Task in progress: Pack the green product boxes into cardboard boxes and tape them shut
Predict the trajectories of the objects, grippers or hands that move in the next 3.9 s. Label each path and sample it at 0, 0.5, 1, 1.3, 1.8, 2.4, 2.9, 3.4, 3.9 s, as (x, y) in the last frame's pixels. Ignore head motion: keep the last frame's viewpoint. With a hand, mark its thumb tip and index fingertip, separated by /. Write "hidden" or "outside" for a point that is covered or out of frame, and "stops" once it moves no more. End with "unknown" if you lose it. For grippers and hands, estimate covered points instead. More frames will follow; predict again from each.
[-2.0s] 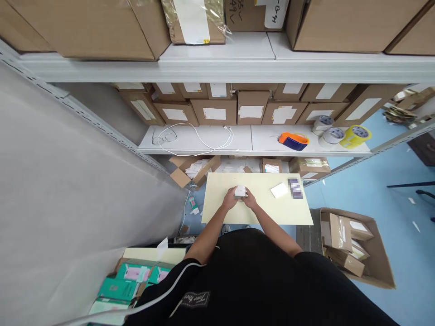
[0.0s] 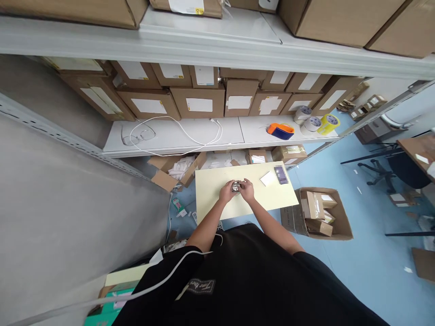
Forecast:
pale blue tumbler: (236, 187) (236, 186) (250, 175) (263, 171) (258, 162) (264, 149) (266, 151) (264, 152) (261, 154)
left hand: (236, 194)/(236, 180) (235, 194)/(234, 181) (243, 198)/(233, 179) (252, 186)/(240, 163) (262, 155)/(245, 135) (277, 143)/(248, 112) (280, 144)/(252, 110) (278, 146)/(254, 118) (270, 149)/(243, 119)
right hand: (239, 188)/(239, 184) (232, 192)/(235, 186) (253, 165)/(255, 159) (257, 159)/(264, 153) (263, 180)/(256, 152) (265, 170)/(273, 138) (270, 171)/(272, 137) (267, 170)/(272, 137) (263, 172)/(269, 141)

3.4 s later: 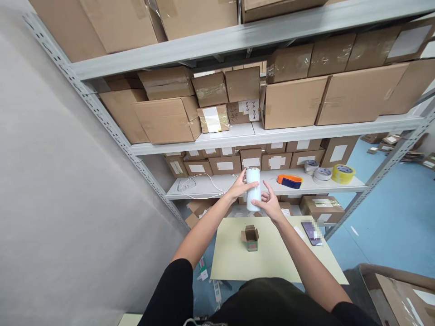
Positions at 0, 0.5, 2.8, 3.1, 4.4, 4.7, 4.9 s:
green product box: (251, 238) (251, 238) (252, 236) (251, 236) (253, 238) (249, 236) (239, 229)
pale blue tumbler: (254, 189) (254, 192) (252, 237) hidden hidden hidden hidden
left hand: (258, 183)/(248, 168) (257, 187)/(243, 170) (244, 233)/(246, 227) (247, 238)/(247, 233) (253, 242)/(254, 237) (252, 242)/(249, 230) (239, 230)/(237, 222)
right hand: (253, 201)/(264, 180) (252, 204)/(264, 184) (258, 236)/(262, 242) (256, 241)/(256, 237) (256, 239)/(261, 239) (250, 235)/(251, 235) (239, 228)/(241, 228)

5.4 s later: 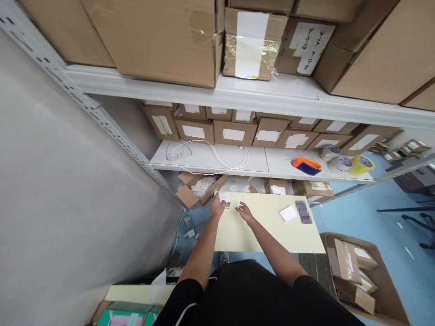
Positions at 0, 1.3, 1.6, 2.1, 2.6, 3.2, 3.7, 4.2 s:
orange and blue tape dispenser: (307, 167) (300, 166) (293, 195) (299, 235) (304, 238) stops
white label stack: (288, 214) (288, 214) (288, 214) (288, 214) (291, 212) (288, 205) stops
left hand: (226, 199)/(222, 189) (270, 217)/(265, 214) (279, 220)/(274, 217) (282, 238)/(276, 234) (284, 246)/(278, 243) (277, 246)/(273, 246) (277, 245)/(274, 243) (252, 304)/(243, 284)
right hand: (236, 208)/(239, 202) (305, 172)/(304, 165) (298, 204)/(296, 202) (307, 243)/(300, 238) (301, 226)/(295, 218) (291, 210)/(289, 205) (290, 216)/(289, 207) (264, 269)/(257, 254)

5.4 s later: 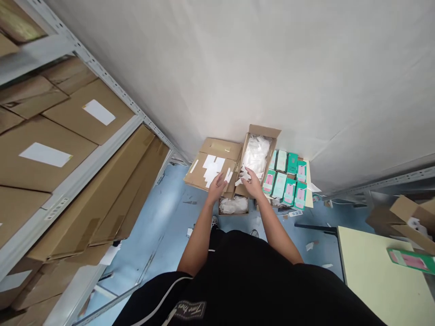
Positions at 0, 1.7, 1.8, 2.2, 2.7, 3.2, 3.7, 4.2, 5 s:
folding cardboard box with white labels: (213, 167) (191, 164) (190, 164) (191, 164) (175, 165) (152, 191) (276, 325) outside outside
left hand: (227, 181)/(224, 172) (179, 182)/(183, 177) (179, 182)/(183, 177) (175, 183)/(182, 174) (164, 181)/(172, 172) (147, 205)/(158, 182) (213, 250)/(229, 214) (315, 267)/(329, 246) outside

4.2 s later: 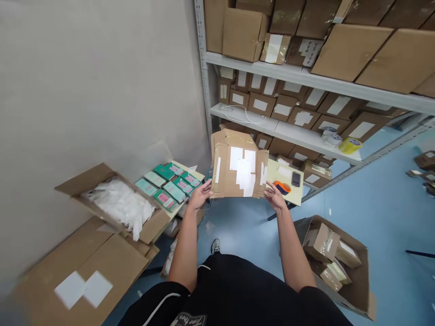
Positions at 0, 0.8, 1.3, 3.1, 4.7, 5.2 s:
folding cardboard box with white labels: (239, 166) (260, 156) (273, 150) (265, 147) (261, 147) (257, 148)
left hand: (215, 193)/(212, 179) (253, 158)/(252, 150) (274, 159)/(271, 153) (257, 132)/(255, 131) (245, 146)/(241, 142) (244, 146)/(241, 143)
right hand: (264, 192)/(265, 181) (268, 179)/(268, 175) (270, 167)/(271, 162) (282, 159)/(281, 160) (278, 145)/(276, 147) (275, 147)/(273, 147)

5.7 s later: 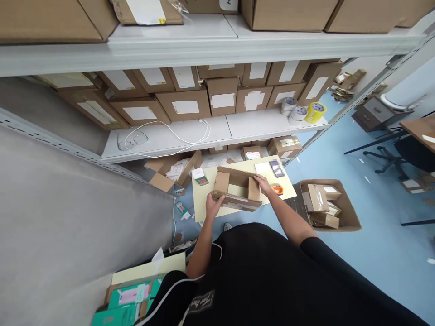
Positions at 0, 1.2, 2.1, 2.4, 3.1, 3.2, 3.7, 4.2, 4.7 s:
orange and blue tape dispenser: (276, 189) (276, 189) (281, 184) (279, 187) (278, 186) (278, 186) (275, 175) (263, 182) (266, 177)
folding cardboard box with white labels: (237, 189) (237, 191) (240, 183) (242, 185) (244, 185) stops
left hand: (223, 197)/(217, 193) (223, 193)/(211, 185) (227, 184)/(219, 178) (228, 183)/(222, 178) (232, 183)/(221, 180) (232, 183)/(221, 181) (231, 184)/(222, 181) (231, 184)/(222, 178) (231, 183)/(230, 182)
right hand: (252, 177)/(251, 176) (252, 187)/(256, 178) (272, 179)/(270, 173) (276, 192)/(271, 187) unknown

